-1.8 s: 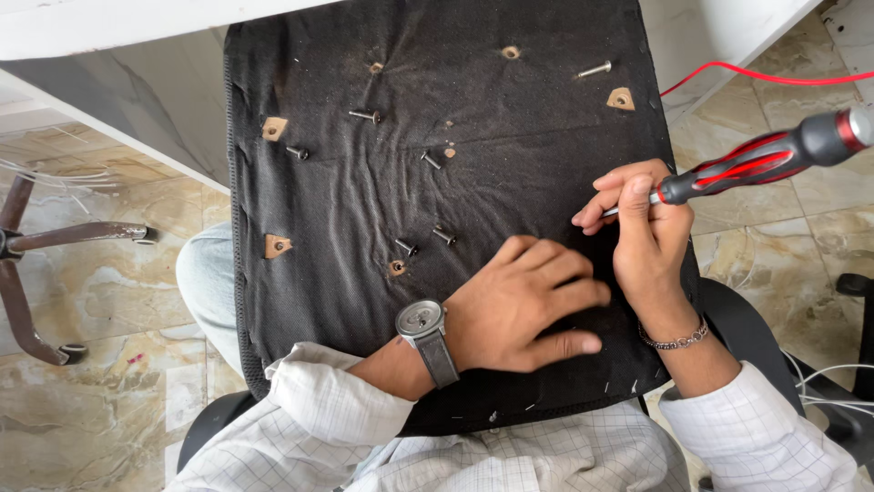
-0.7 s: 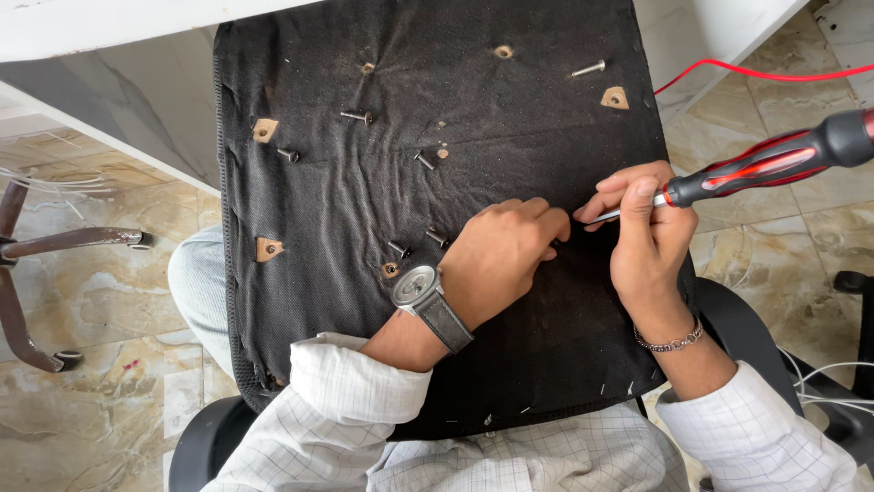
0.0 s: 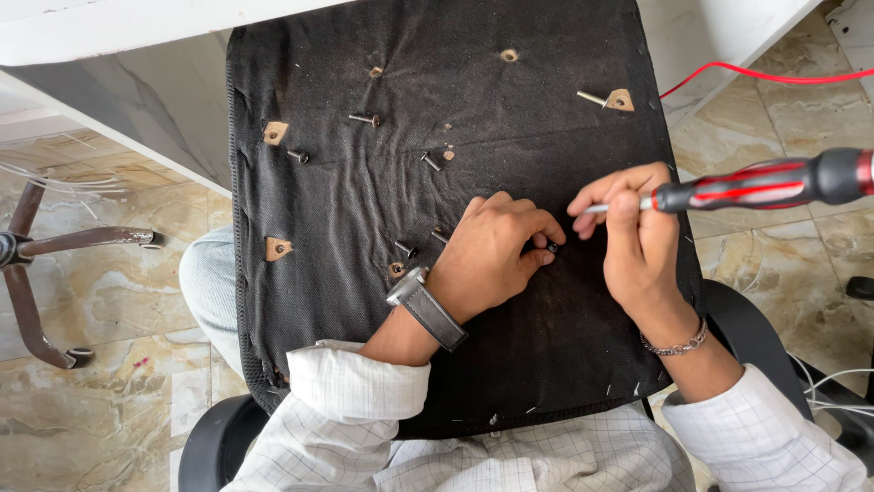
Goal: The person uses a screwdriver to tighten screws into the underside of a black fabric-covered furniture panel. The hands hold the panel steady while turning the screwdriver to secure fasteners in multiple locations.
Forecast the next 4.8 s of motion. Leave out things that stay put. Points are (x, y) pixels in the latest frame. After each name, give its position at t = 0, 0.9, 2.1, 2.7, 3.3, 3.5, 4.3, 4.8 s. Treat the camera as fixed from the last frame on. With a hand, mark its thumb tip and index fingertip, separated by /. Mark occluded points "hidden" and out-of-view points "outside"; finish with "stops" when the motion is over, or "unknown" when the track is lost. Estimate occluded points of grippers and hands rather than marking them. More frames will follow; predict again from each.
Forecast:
red and grey screwdriver: (737, 187) (706, 142) (709, 156) (676, 156) (624, 127) (646, 131) (646, 141) (634, 153)
left hand: (551, 258)/(560, 241) (552, 266)/(550, 250) (555, 261)/(552, 242) (553, 262)/(545, 241) (559, 265)/(536, 240) stops
right hand: (623, 193)/(611, 196) (615, 195)/(592, 208) (608, 198)/(588, 211) (586, 211)/(573, 216) (568, 213)/(554, 212) (580, 212)/(560, 206) (575, 215)/(567, 211) (576, 218)/(563, 212)

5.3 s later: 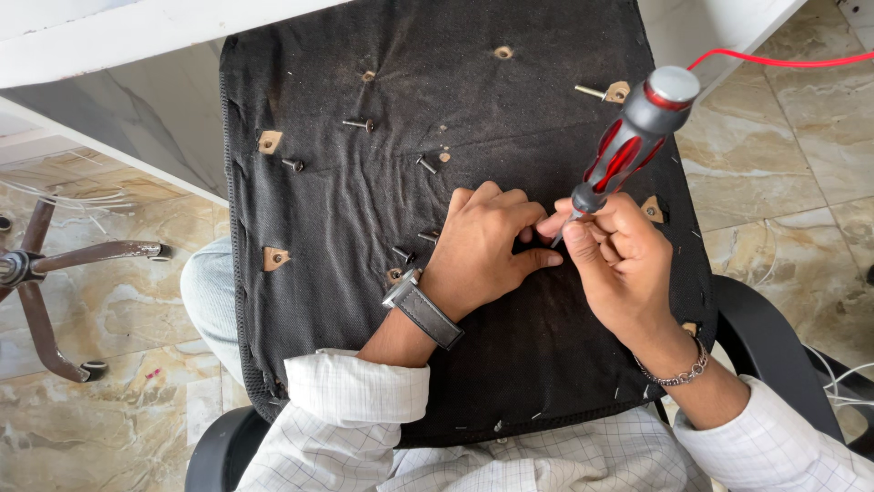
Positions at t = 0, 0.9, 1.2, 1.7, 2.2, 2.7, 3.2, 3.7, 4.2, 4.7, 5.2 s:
red and grey screwdriver: (617, 157) (584, 175) (614, 177) (605, 168) (601, 160) (608, 157) (603, 160) (586, 157) (611, 166) (633, 169) (601, 169)
right hand: (571, 226)/(566, 212) (554, 231)/(544, 221) (551, 232)/(557, 226) (555, 229)/(554, 225) (561, 225)/(552, 223) (561, 226)/(553, 221) (561, 226)/(550, 225) (559, 226)/(546, 217) (553, 231)/(560, 221) (559, 224)/(568, 219) (556, 229)/(560, 224)

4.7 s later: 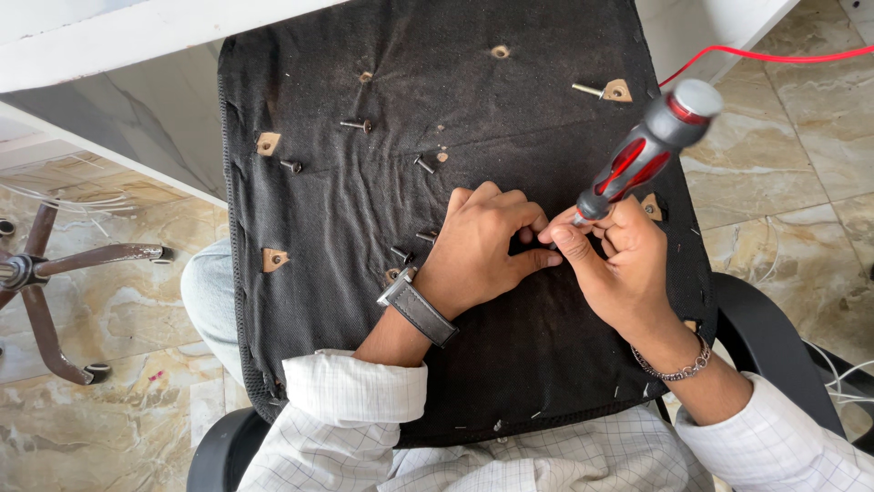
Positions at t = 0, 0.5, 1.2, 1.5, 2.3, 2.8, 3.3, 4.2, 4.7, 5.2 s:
red and grey screwdriver: (631, 167) (598, 167) (607, 172) (596, 165) (601, 159) (605, 154) (609, 159) (599, 156) stops
right hand: (557, 222)/(566, 217) (554, 227)/(558, 222) (548, 232)/(552, 227) (556, 226)/(550, 225) (557, 230)/(547, 222) (557, 227)/(546, 214) (546, 228)/(564, 223) (558, 225)/(550, 222) stops

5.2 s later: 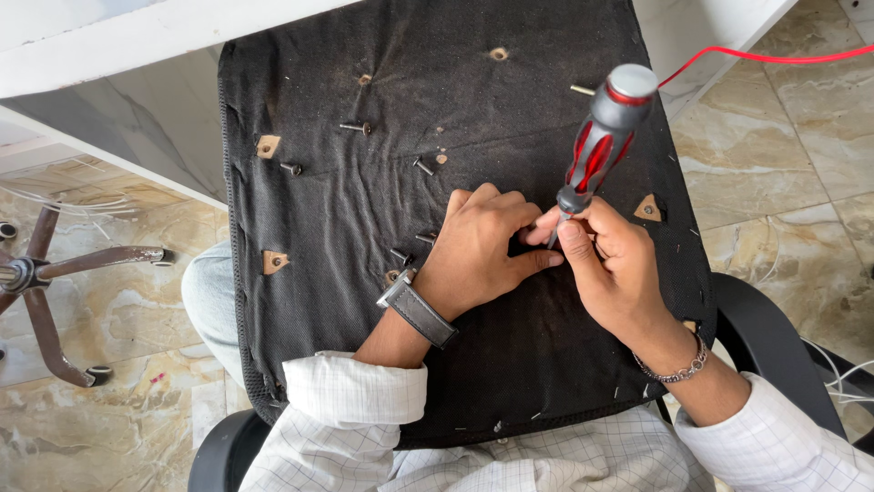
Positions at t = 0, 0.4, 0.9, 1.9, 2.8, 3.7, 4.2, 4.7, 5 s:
red and grey screwdriver: (597, 154) (605, 158) (605, 159) (564, 158) (608, 160) (596, 157) (585, 154) (593, 151) (612, 157)
right hand: (562, 222)/(549, 224) (576, 222)/(550, 228) (555, 228)/(549, 219) (547, 231)/(544, 232) (555, 231)/(545, 223) (550, 231)/(545, 223) (550, 232)/(543, 225) (556, 228)/(545, 225) (550, 232)/(546, 227)

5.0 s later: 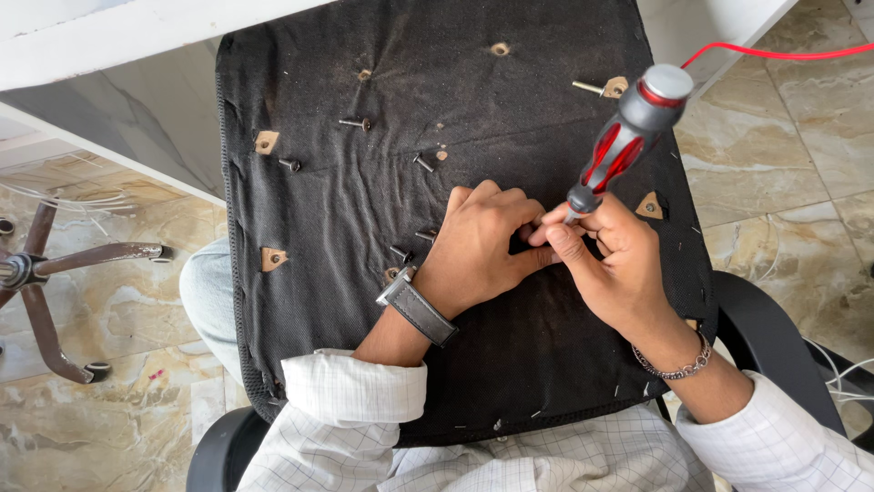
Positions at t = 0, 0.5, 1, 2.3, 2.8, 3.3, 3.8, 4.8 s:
red and grey screwdriver: (616, 152) (617, 151) (607, 147) (608, 159) (618, 147) (608, 145) (603, 156) (605, 137)

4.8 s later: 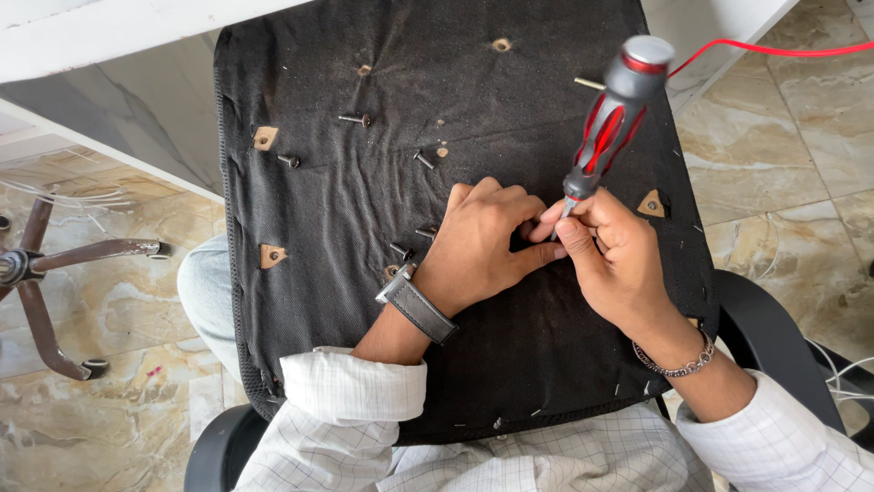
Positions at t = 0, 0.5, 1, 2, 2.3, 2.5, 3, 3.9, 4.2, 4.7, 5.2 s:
red and grey screwdriver: (606, 134) (607, 124) (608, 138) (607, 144) (610, 147) (608, 144) (660, 146) (623, 131) (613, 141) (603, 141) (596, 138)

